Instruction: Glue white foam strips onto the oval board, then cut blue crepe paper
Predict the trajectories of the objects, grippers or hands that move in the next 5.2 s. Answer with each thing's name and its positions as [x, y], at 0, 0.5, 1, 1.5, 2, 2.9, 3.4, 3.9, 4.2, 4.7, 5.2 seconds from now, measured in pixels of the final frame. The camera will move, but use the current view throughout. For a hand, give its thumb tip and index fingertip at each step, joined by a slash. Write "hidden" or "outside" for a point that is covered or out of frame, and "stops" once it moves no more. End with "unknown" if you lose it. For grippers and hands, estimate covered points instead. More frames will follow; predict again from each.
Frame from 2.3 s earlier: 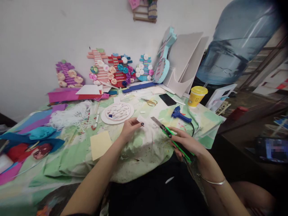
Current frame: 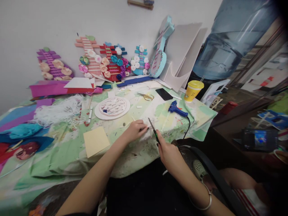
green utility knife: [158, 139] [158, 142] [160, 144] [161, 147] [167, 136] [155, 138] [157, 137] [152, 137] [151, 138] stops
small white foam piece: [149, 127] [149, 126] [149, 127] [149, 127] [139, 121] [141, 128] [139, 126] stops
left hand: [148, 127]/[147, 132] [148, 127]/[146, 132] [148, 127]/[146, 132] [148, 127]/[146, 133] [141, 118]/[144, 120] [139, 131]/[141, 128] [135, 127]/[139, 123] [138, 129]/[139, 128] stops
right hand: [160, 146]/[157, 131] [162, 151]/[157, 134] [163, 151]/[158, 135] [167, 156]/[161, 140] [169, 141]/[163, 128] [158, 146]/[155, 133] [159, 146]/[157, 130] [154, 146]/[152, 131] [153, 146]/[150, 131] stops

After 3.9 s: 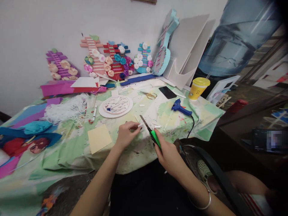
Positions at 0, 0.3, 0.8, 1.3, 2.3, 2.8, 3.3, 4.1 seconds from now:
right hand: [156, 145]/[154, 129] [154, 145]/[152, 130] [153, 146]/[152, 130] [154, 147]/[152, 131] [154, 148]/[152, 133] [153, 146]/[152, 131] [153, 148]/[152, 133] [154, 150]/[152, 135]

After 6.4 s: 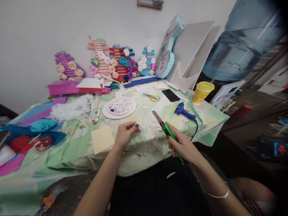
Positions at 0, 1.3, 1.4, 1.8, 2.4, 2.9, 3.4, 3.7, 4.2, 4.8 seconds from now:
green utility knife: [168, 132] [166, 133] [166, 133] [167, 133] [162, 140] [161, 141] [161, 138] [158, 139] [160, 139] [157, 140]
small white foam piece: [140, 127] [143, 126] [143, 126] [145, 128] [146, 129] [146, 129] [148, 133] [148, 133] [145, 128] [146, 129]
left hand: [140, 125]/[140, 123] [141, 126]/[141, 127] [142, 126]/[141, 127] [143, 129]/[141, 129] [142, 133]/[146, 129] [143, 132]/[146, 127] [145, 135]/[145, 130] [148, 136]/[147, 131] [144, 131]/[146, 130] [145, 132]/[146, 130]
right hand: [169, 139]/[165, 124] [164, 137]/[162, 119] [164, 137]/[162, 119] [164, 136]/[160, 128] [160, 143]/[158, 140] [160, 144]/[158, 144] [153, 138]/[154, 136] [151, 136]/[153, 142] [154, 137]/[153, 135] [157, 145]/[154, 131]

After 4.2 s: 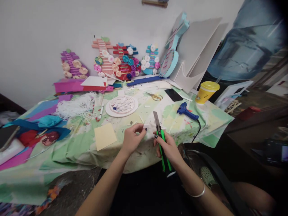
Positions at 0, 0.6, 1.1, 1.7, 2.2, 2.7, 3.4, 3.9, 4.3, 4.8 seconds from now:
green utility knife: [161, 138] [158, 139] [157, 139] [156, 139] [155, 139] [156, 141] [156, 146] [155, 146] [155, 145] [165, 141]
right hand: [155, 136]/[155, 134] [158, 144]/[156, 130] [157, 144]/[153, 131] [157, 145]/[153, 132] [156, 143]/[152, 130] [158, 148]/[153, 134] [159, 154]/[154, 138] [156, 152]/[152, 136] [157, 153]/[153, 137] [163, 143]/[158, 131]

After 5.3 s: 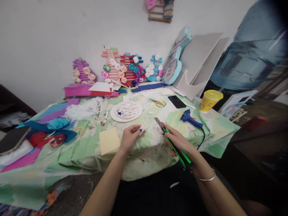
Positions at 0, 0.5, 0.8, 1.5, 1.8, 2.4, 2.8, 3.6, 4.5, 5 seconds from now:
green utility knife: [169, 144] [170, 140] [171, 140] [173, 140] [172, 141] [167, 144] [162, 146] [160, 146] [159, 147] [157, 144]
small white foam piece: [143, 128] [146, 131] [145, 131] [146, 132] [147, 132] [148, 135] stops
left hand: [144, 129]/[143, 127] [145, 130]/[146, 129] [146, 133]/[146, 128] [147, 135]/[147, 132] [147, 135]/[146, 133] [147, 137]/[150, 134] [147, 137]/[150, 135] stops

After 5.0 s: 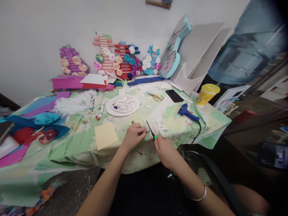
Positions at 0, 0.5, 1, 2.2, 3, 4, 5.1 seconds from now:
green utility knife: [156, 138] [155, 139] [157, 142] [159, 146] hidden [163, 113] [168, 118]
small white foam piece: [147, 129] [147, 129] [148, 129] [149, 132] [136, 112] hidden hidden
left hand: [145, 130]/[149, 131] [145, 131]/[148, 131] [145, 131]/[148, 130] [147, 134]/[150, 134] [137, 114]/[136, 112] [143, 98]/[145, 97] [147, 109]/[148, 112]
right hand: [157, 144]/[156, 145] [157, 145]/[156, 145] [159, 150]/[157, 149] [162, 156]/[159, 153] unknown

